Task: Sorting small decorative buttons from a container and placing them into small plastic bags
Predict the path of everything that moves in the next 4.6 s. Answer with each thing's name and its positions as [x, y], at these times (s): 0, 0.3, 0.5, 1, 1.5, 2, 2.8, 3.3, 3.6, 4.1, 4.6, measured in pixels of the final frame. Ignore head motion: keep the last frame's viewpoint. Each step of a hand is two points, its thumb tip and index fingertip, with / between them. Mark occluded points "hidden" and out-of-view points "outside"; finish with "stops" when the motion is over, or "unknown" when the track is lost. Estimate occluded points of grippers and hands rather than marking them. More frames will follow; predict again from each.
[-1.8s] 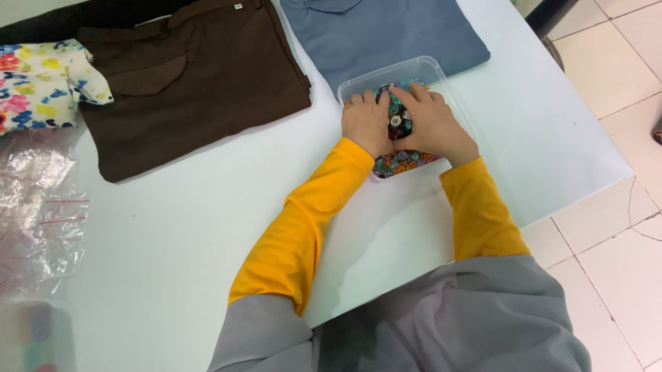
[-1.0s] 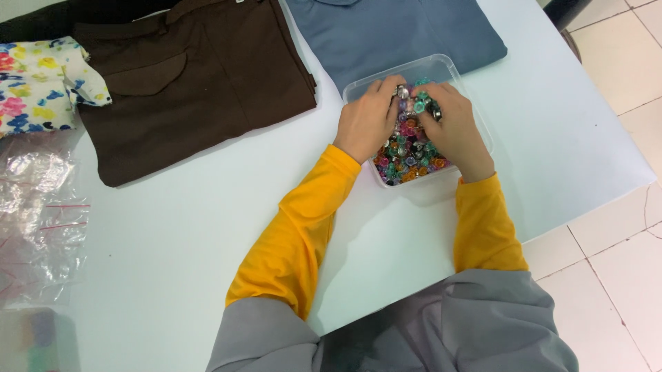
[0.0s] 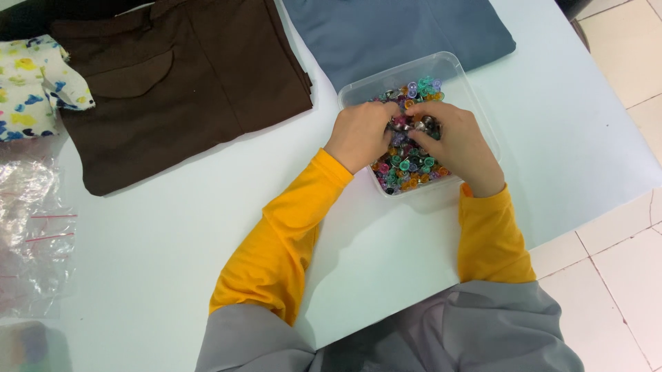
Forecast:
shiny pale green button: hidden hidden hidden hidden hidden hidden hidden [427, 100] [410, 93] [394, 87] [313, 98]
shiny pale green button: hidden hidden hidden hidden hidden hidden hidden hidden hidden [390, 128] [404, 112]
left hand: [387, 135]/[392, 120] [384, 106]/[391, 99] [389, 113]/[391, 103] [384, 124]/[391, 124] [382, 128]/[386, 123] [384, 125]/[384, 124] [390, 125]/[390, 133] [411, 111]/[420, 93] [404, 95]/[410, 87] [393, 93]/[400, 80] [313, 101]/[315, 88]
right hand: [413, 132]/[410, 111] [430, 105]/[423, 97] [426, 115]/[417, 101] [416, 137]/[408, 119] [409, 141]/[403, 132] [414, 125]/[415, 118] [416, 124]/[419, 112] [429, 104]/[429, 90] [409, 111]/[413, 89] [394, 132]/[392, 128] [404, 119]/[406, 115]

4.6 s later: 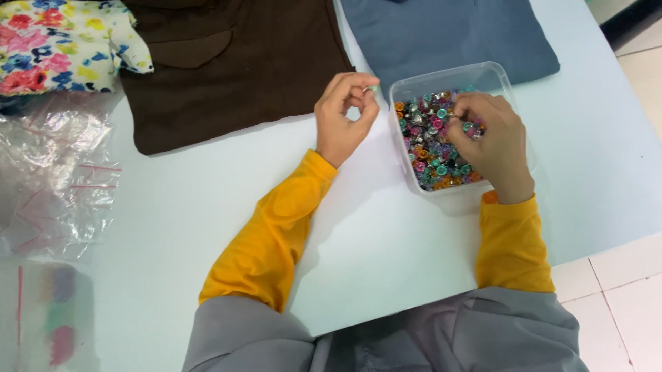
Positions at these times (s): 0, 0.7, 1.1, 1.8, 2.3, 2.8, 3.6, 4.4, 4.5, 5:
shiny pale green button: [371, 89] [297, 169] [292, 159] [290, 157] stops
shiny pale green button: [452, 116] [320, 178] [314, 151] [315, 152] [316, 151] [317, 151] stops
left hand: [369, 92]/[375, 80] [296, 173]/[300, 166] [293, 164]/[294, 154] [291, 164]/[290, 154] [291, 163]/[290, 154] [290, 163]/[289, 155] [416, 134]/[426, 121] [399, 130]/[399, 131] [399, 120]/[401, 121] [400, 131]/[412, 118]
right hand: [451, 122]/[455, 118] [319, 182]/[324, 183] [314, 151]/[321, 149] [312, 154]/[311, 151] [313, 155]/[312, 152] [313, 154]/[312, 150] [439, 116]/[433, 102] [440, 124]/[428, 113] [447, 119]/[431, 111] [434, 137]/[427, 115]

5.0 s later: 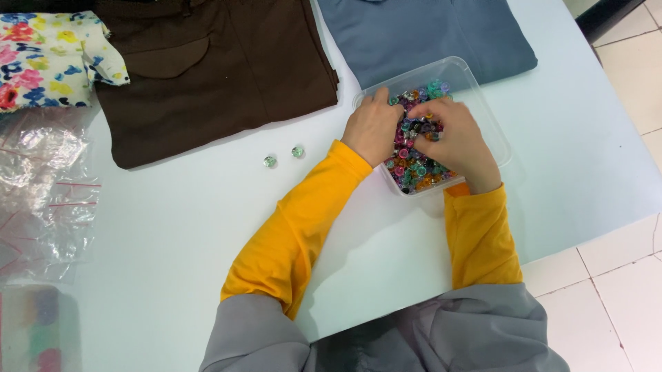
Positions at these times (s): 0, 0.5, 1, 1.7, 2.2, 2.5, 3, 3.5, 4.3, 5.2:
shiny silvery button: hidden [398, 108] [398, 104] [374, 110] [231, 179] [212, 178] stops
shiny silvery button: hidden [426, 112] [433, 112] [432, 93] [304, 181] [271, 180] [242, 175] stops
left hand: [384, 132]/[394, 119] [395, 114]/[404, 110] [398, 114]/[409, 87] [370, 111]/[379, 105] [233, 181]/[234, 176] [218, 184]/[209, 173] [215, 186]/[212, 177] [215, 188]/[212, 178] [214, 189]/[207, 172] [212, 188]/[207, 172]
right hand: [417, 137]/[409, 116] [430, 114]/[420, 102] [439, 115]/[428, 102] [441, 92]/[433, 83] [303, 184]/[299, 177] [265, 186]/[259, 176] [233, 178]/[234, 174] [234, 178]/[236, 177] [240, 178]/[235, 175] [274, 171]/[271, 155]

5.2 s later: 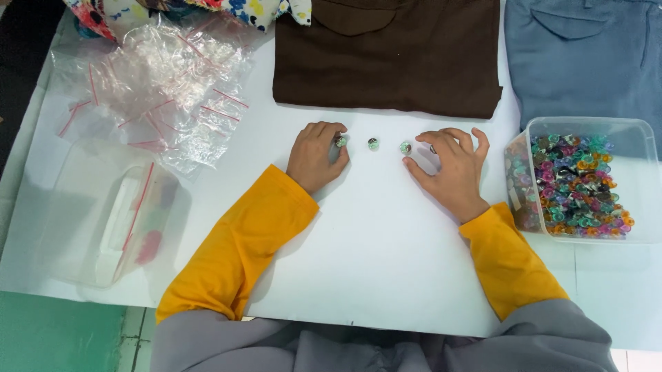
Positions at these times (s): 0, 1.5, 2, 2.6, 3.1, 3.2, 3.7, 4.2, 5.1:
left hand: [342, 148]/[344, 131] [343, 150]/[342, 128] [560, 195]/[582, 172] [532, 158]/[540, 155] [559, 157]/[592, 139] [554, 161]/[591, 146] [523, 164]/[520, 165] [542, 155]/[532, 161] [532, 159]/[540, 145]
right hand: [410, 155]/[419, 140] [433, 158]/[445, 140] [602, 184]/[592, 172] [560, 178]/[569, 149] [613, 165]/[613, 154] [607, 171]/[613, 156] [552, 188]/[559, 166] [570, 172]/[577, 160] [616, 175]/[618, 158]

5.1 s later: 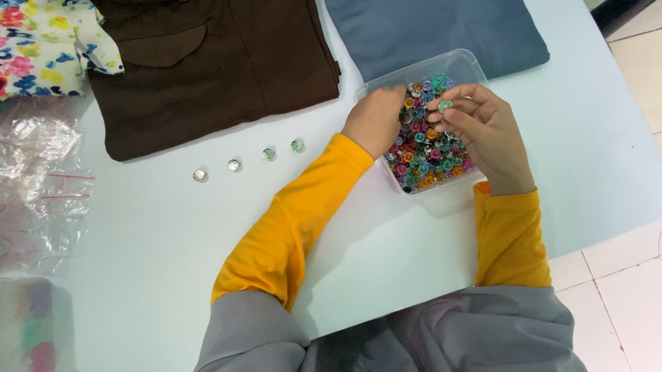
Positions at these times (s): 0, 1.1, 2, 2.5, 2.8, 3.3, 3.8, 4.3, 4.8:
left hand: [393, 119]/[394, 103] [414, 108]/[410, 114] [412, 149]/[415, 97] [413, 128]/[421, 104] [424, 112]/[428, 112] [432, 94]/[434, 105] [415, 111]/[433, 92] [413, 111]/[429, 101] [432, 120]/[436, 112]
right hand: [446, 113]/[444, 96] [429, 117]/[433, 100] [459, 114]/[445, 107] [446, 125]/[431, 123] [448, 114]/[436, 101] [453, 116]/[437, 122] [427, 141]/[422, 127] [436, 121]/[433, 111] [434, 118]/[435, 100]

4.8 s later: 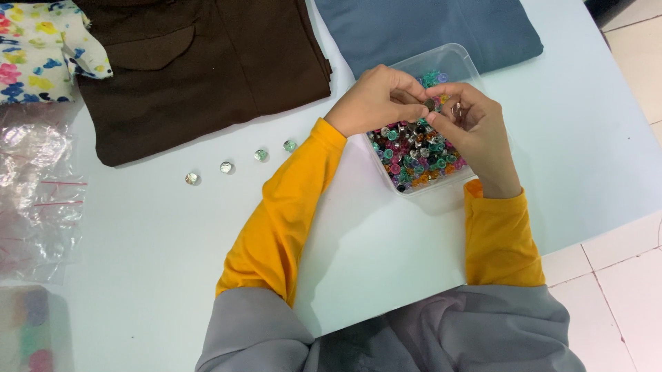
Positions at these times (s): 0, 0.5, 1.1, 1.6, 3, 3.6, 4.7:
shiny pale green button: hidden hidden [407, 126] [415, 111] [268, 172] [274, 171] [269, 175]
shiny silvery button: hidden hidden [422, 118] [422, 116] [299, 170] [296, 166] [293, 167]
left hand: [424, 114]/[428, 107] [396, 131]/[396, 119] [402, 124]/[398, 126] [412, 116]/[409, 112] [265, 173]/[266, 167] [266, 171]/[270, 165] [270, 180]/[265, 171]
right hand: [425, 112]/[427, 94] [416, 131]/[411, 116] [429, 118]/[421, 113] [421, 117]/[420, 111] [305, 166]/[296, 164] [304, 163]/[297, 162] [295, 168]/[298, 161]

